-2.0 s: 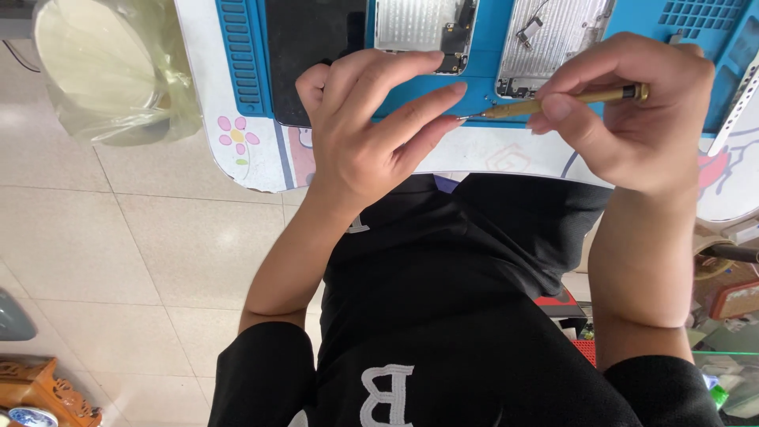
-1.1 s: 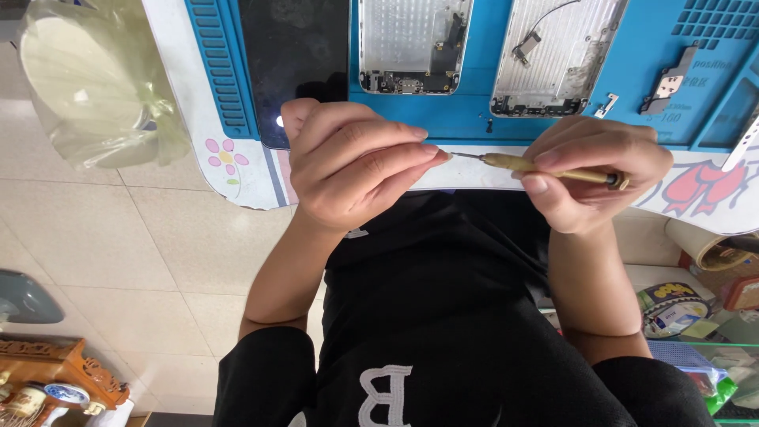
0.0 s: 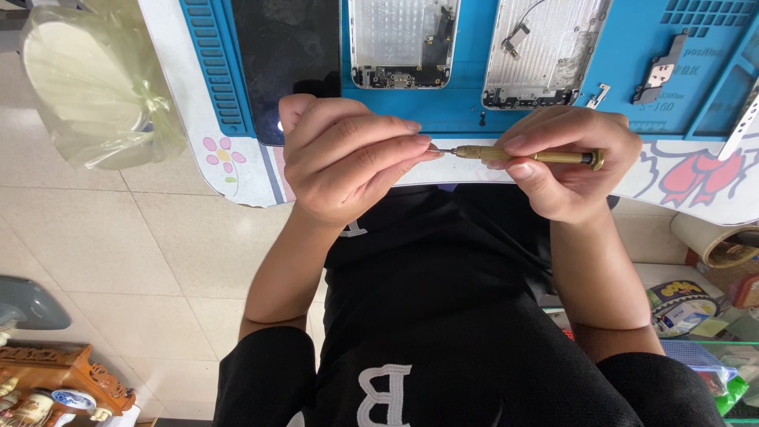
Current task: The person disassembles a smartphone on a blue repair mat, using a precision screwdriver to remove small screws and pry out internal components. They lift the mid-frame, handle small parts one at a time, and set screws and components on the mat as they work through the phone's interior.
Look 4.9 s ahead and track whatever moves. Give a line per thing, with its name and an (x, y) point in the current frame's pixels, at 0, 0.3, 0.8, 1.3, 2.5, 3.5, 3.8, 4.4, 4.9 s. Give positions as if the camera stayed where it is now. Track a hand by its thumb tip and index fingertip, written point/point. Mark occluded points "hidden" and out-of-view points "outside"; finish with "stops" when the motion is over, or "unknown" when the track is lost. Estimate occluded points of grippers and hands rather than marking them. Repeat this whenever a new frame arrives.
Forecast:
gold precision screwdriver: (522, 154) (522, 152) (578, 75) (550, 89) (541, 100) (518, 121) (519, 114) (485, 98) (462, 101)
left hand: (440, 156)/(422, 142) (449, 165)/(421, 129) (425, 108)/(436, 80) (437, 105)/(446, 83) (409, 115)/(448, 70) (403, 109)/(446, 73) (402, 108)/(446, 77) (400, 107)/(443, 85) (400, 110)/(441, 84)
right hand: (515, 155)/(522, 140) (520, 155)/(527, 136) (569, 75)/(569, 73) (527, 100)/(544, 75) (514, 114)/(536, 84) (462, 120)/(499, 95) (471, 120)/(492, 96) (468, 125)/(520, 109) (480, 136)/(515, 120)

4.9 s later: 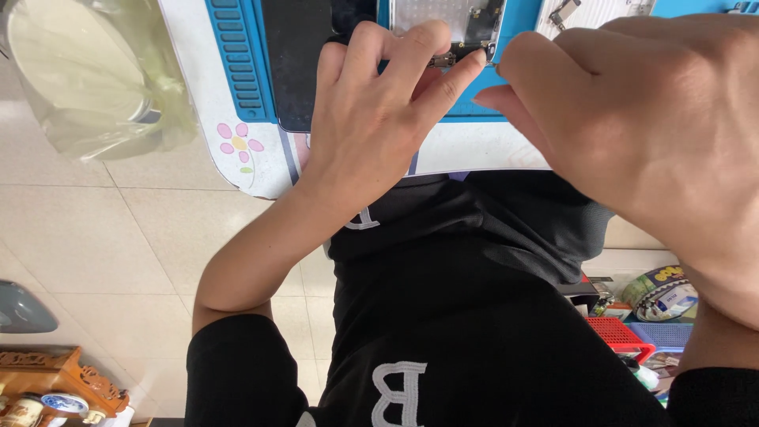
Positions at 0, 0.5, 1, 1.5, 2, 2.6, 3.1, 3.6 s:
gold precision screwdriver: (499, 68) (513, 71) (514, 67) (585, 52) (587, 83) (590, 85) (601, 87) (544, 114)
left hand: (423, 83)/(473, 51) (423, 79)/(470, 51) (421, 78)/(471, 48) (422, 79)/(472, 53) (432, 81)/(469, 37) (417, 85)/(426, 53) (478, 116)/(469, 75) (477, 121)/(477, 95)
right hand: (517, 109)/(563, 87) (515, 94)/(570, 84) (518, 90)/(575, 82) (586, 71)/(586, 62) (580, 78)/(598, 73) (570, 82)/(586, 74) (605, 76)/(609, 76) (552, 99)/(546, 109)

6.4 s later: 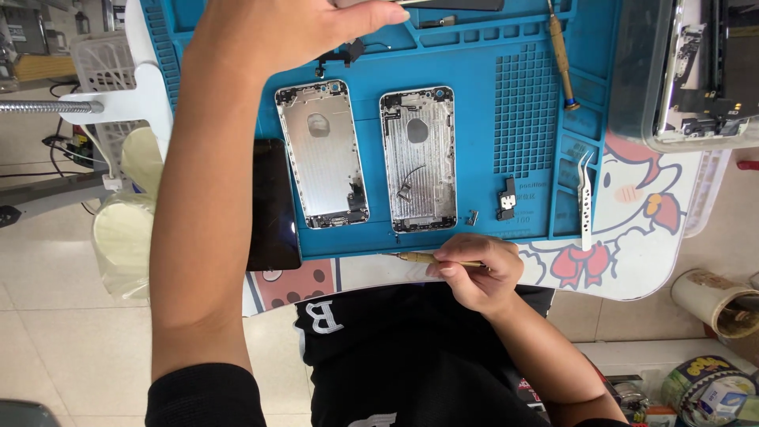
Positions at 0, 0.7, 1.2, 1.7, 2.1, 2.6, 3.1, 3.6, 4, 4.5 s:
gold precision screwdriver: (436, 259) (426, 260) (433, 248) (541, 99) (517, 65) (527, 94) (476, 194) (468, 192) (497, 163) (530, 129)
white-framed phone display assembly: (379, 2) (352, 12) (365, 26) (380, 40) stops
left hand: (386, 30)/(348, 12) (337, 48)/(298, 4) unknown
right hand: (442, 261)/(447, 256) (436, 260)/(438, 257) (442, 255)/(436, 241) (557, 151)/(548, 118) (527, 112)/(527, 78) (550, 112)/(533, 94) (511, 184)/(480, 184) (505, 178)/(477, 184) (543, 161)/(510, 167) (589, 140)/(549, 140)

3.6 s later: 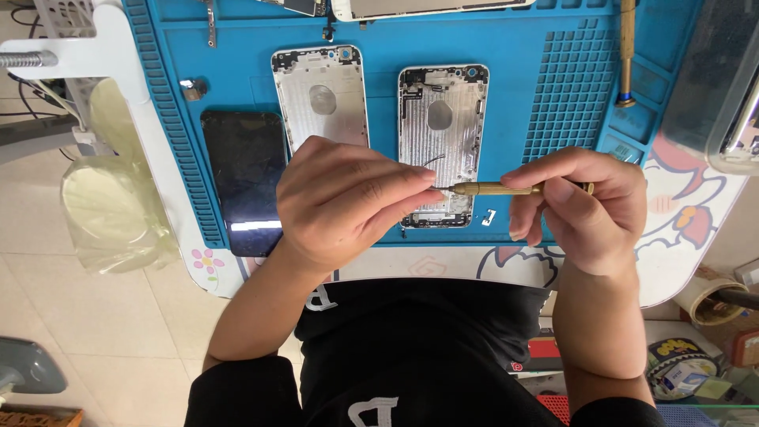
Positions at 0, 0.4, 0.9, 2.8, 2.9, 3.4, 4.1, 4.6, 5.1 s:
gold precision screwdriver: (510, 189) (548, 158) (595, 121) hidden hidden (597, 115) (518, 130) (485, 165) (472, 263)
left hand: (440, 196)/(427, 172) (320, 65)/(290, 80) (235, 24)/(222, 17) (440, 166)/(448, 135) (440, 166)/(448, 139) (434, 160)/(444, 138) (454, 163)/(464, 89) (448, 229)/(464, 161) (314, 229)/(206, 194)
right hand: (557, 179)/(521, 180) (605, 163)/(563, 164) (667, 144)/(616, 138) (676, 85)/(672, 94) (693, 94)/(676, 93) (619, 154)/(601, 151) (516, 201)/(520, 140) (489, 235)/(481, 183) (468, 318)/(461, 283)

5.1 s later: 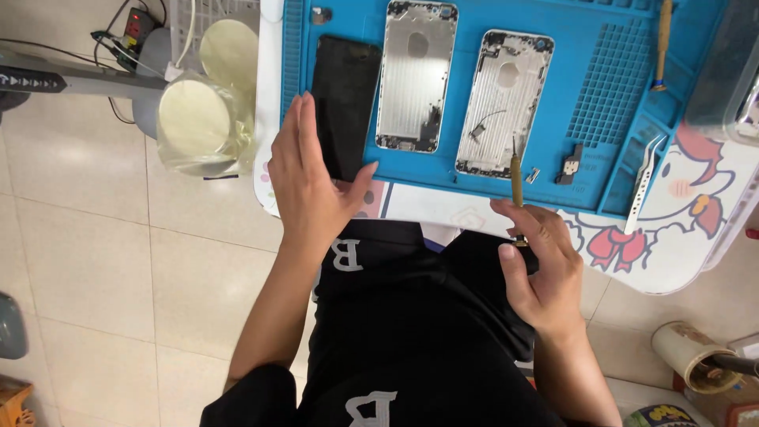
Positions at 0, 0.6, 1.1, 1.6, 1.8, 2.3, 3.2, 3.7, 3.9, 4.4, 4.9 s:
gold precision screwdriver: (517, 186) (519, 214) (512, 208) (508, 222) (498, 221) (506, 223) (513, 222) (517, 218) (519, 218) (551, 222) (545, 216)
teal smartphone with cracked black screen: (344, 107) (304, 91) (246, 133) (319, 126) (311, 118) (303, 127) stops
left hand: (372, 162)/(302, 97) (300, 149)/(243, 88) (224, 196)/(252, 119) (333, 191)/(287, 115) (333, 179)/(291, 112) (358, 171)/(323, 131) (442, 200)/(458, 179) (437, 199)/(450, 173) (438, 197)/(447, 168) stops
right hand: (507, 242)/(506, 203) (502, 259)/(505, 227) (498, 252)/(501, 225) (515, 243)/(515, 232) (510, 240)/(506, 232) (545, 249)/(528, 227) (556, 248)/(539, 223) (560, 243)/(543, 219) (564, 241)/(544, 219) (609, 253)/(575, 225) (602, 247)/(570, 222)

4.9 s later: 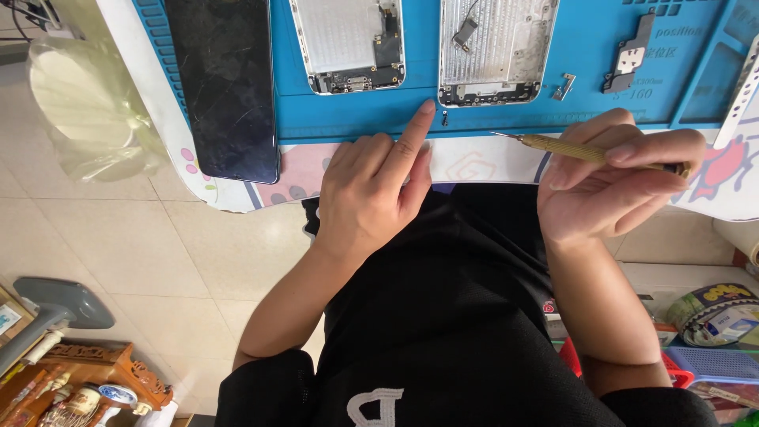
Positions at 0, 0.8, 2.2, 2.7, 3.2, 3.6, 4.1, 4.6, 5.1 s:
gold precision screwdriver: (587, 153) (584, 151) (564, 184) (559, 197) (732, 103) (701, 64) (678, 59) (697, 52) (698, 84)
left hand: (424, 152)/(429, 101) (423, 156)/(428, 111) (441, 183)/(427, 182) (441, 180)/(427, 180) (441, 171)/(425, 173) (443, 168)/(425, 172) (440, 168)/(423, 171) (428, 184)/(416, 184) (332, 88)/(383, 39)
right hand: (686, 197)/(629, 157) (673, 191)/(620, 152) (664, 207)/(569, 173) (651, 193)/(573, 184) (666, 106)/(691, 82) (633, 108)/outside (630, 108)/(641, 9) (625, 107)/(671, 15) (623, 113)/(688, 11)

